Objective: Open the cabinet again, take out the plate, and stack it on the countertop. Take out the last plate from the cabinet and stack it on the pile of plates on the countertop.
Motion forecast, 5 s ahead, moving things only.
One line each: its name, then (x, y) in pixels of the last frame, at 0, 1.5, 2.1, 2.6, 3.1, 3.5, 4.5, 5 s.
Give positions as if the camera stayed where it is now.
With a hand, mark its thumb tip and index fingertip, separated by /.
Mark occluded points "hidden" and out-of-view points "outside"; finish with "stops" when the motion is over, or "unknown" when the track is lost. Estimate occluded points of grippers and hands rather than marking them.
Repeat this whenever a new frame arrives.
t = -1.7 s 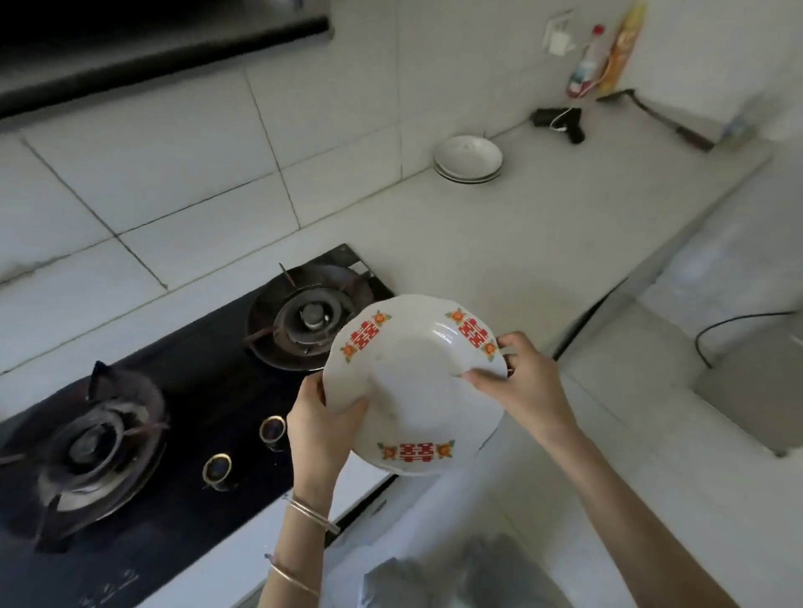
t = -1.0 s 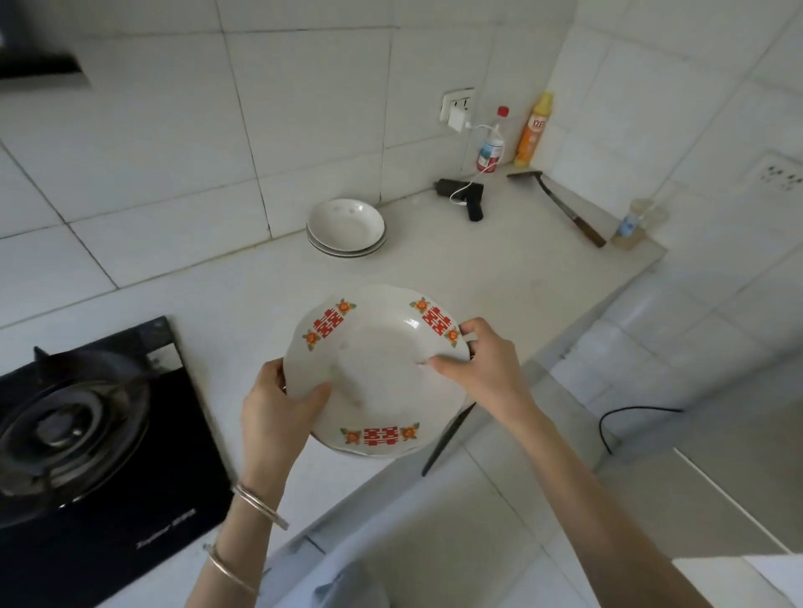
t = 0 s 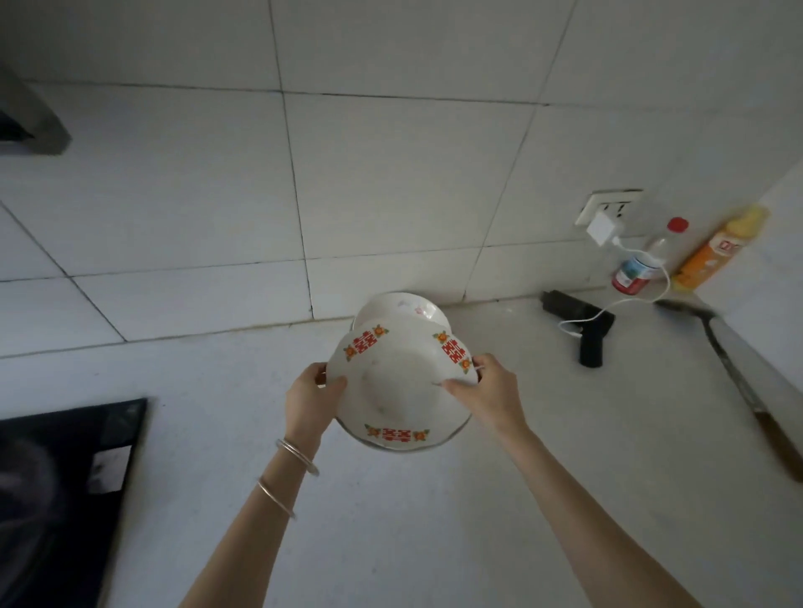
white plate with red and orange pattern: (401, 382) (405, 333) (412, 335) (412, 335) hidden hidden hidden hidden
left hand: (344, 378)/(341, 369) (363, 338)/(353, 329) (384, 399)/(354, 365) outside unknown
right hand: (440, 384)/(461, 365) (429, 331)/(445, 325) (471, 369)/(464, 326) outside/(286, 565) unknown

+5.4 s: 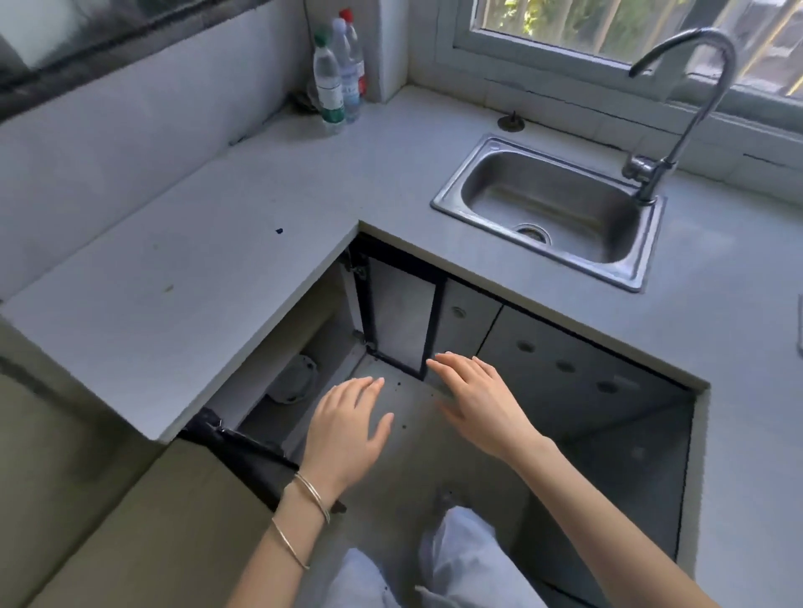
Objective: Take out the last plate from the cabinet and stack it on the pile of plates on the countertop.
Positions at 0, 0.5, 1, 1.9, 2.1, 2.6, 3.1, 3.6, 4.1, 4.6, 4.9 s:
white plate with blue flowers: (292, 379) (292, 379) (292, 379) (292, 379) (292, 379) (292, 379) (298, 380) (315, 397) stops
left hand: (387, 413)/(377, 385) (367, 351)/(350, 339) (337, 336)/(321, 326) (313, 391)/(301, 387) (314, 396)/(300, 392) (311, 400)/(305, 397) (308, 394)/(308, 390) (327, 414)/(327, 408) (324, 413)/(318, 414) (301, 415)/(289, 412) (304, 414)/(294, 415)
right hand: (434, 395)/(430, 355) (397, 323)/(385, 296) (352, 318)/(340, 302) (326, 369)/(318, 360) (327, 377)/(320, 369) (325, 380)/(316, 373) (331, 384)/(323, 377) (335, 385)/(330, 378) (332, 387)/(326, 377) (325, 384)/(322, 375) (330, 385)/(330, 377)

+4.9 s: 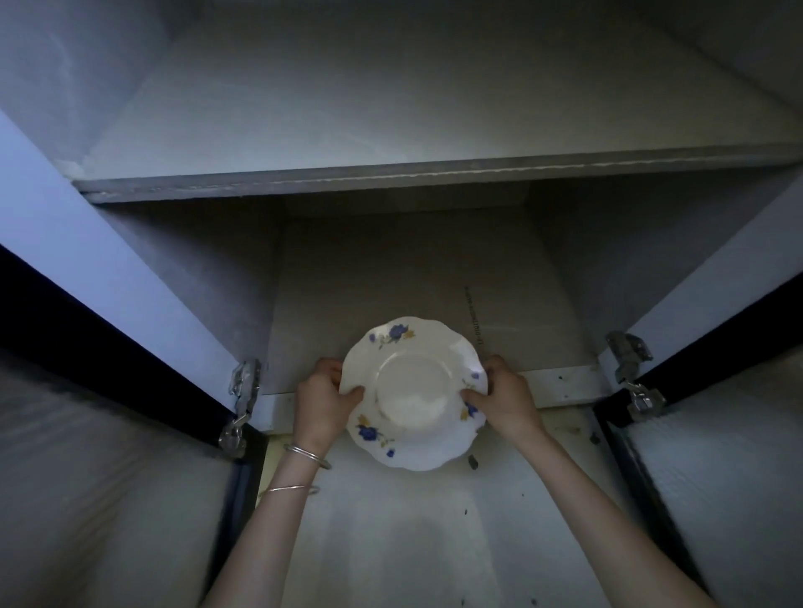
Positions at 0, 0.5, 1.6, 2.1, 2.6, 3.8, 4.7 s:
white plate with blue flowers: (413, 392) (470, 425) hidden hidden hidden hidden hidden
left hand: (361, 390)/(346, 373) (385, 402)/(377, 379) unknown
right hand: (462, 391)/(476, 377) (543, 397)/(555, 382) unknown

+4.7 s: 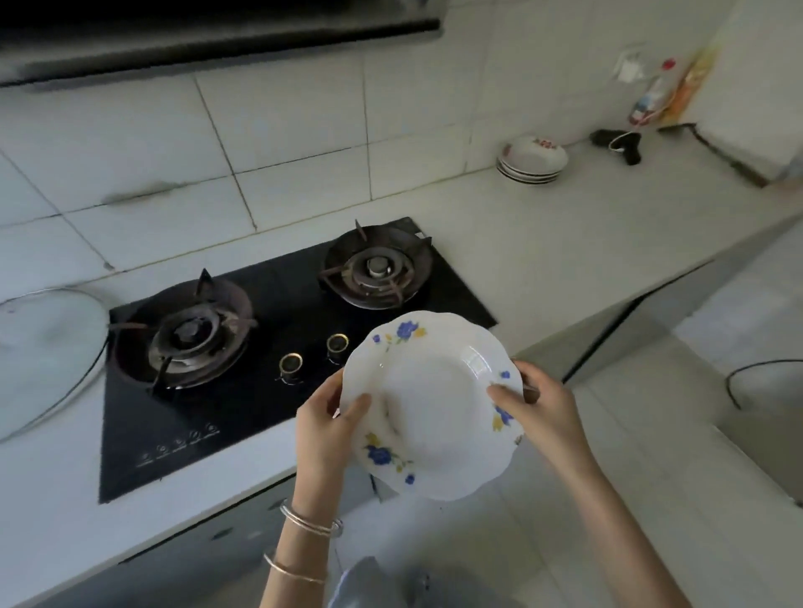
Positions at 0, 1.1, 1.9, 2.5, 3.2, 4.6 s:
white plate with blue flowers: (432, 404) (629, 252) (708, 206) (645, 164) (561, 150) (533, 157)
left hand: (368, 398)/(365, 364) (590, 229)/(593, 218) (669, 199)/(676, 183) (614, 165)/(610, 152) (547, 153)/(538, 145) (516, 162)/(500, 158)
right hand: (491, 394)/(490, 378) (679, 263)/(680, 252) (740, 204)/(742, 195) (666, 154)/(662, 147) (579, 145)/(573, 139) (550, 147)/(548, 139)

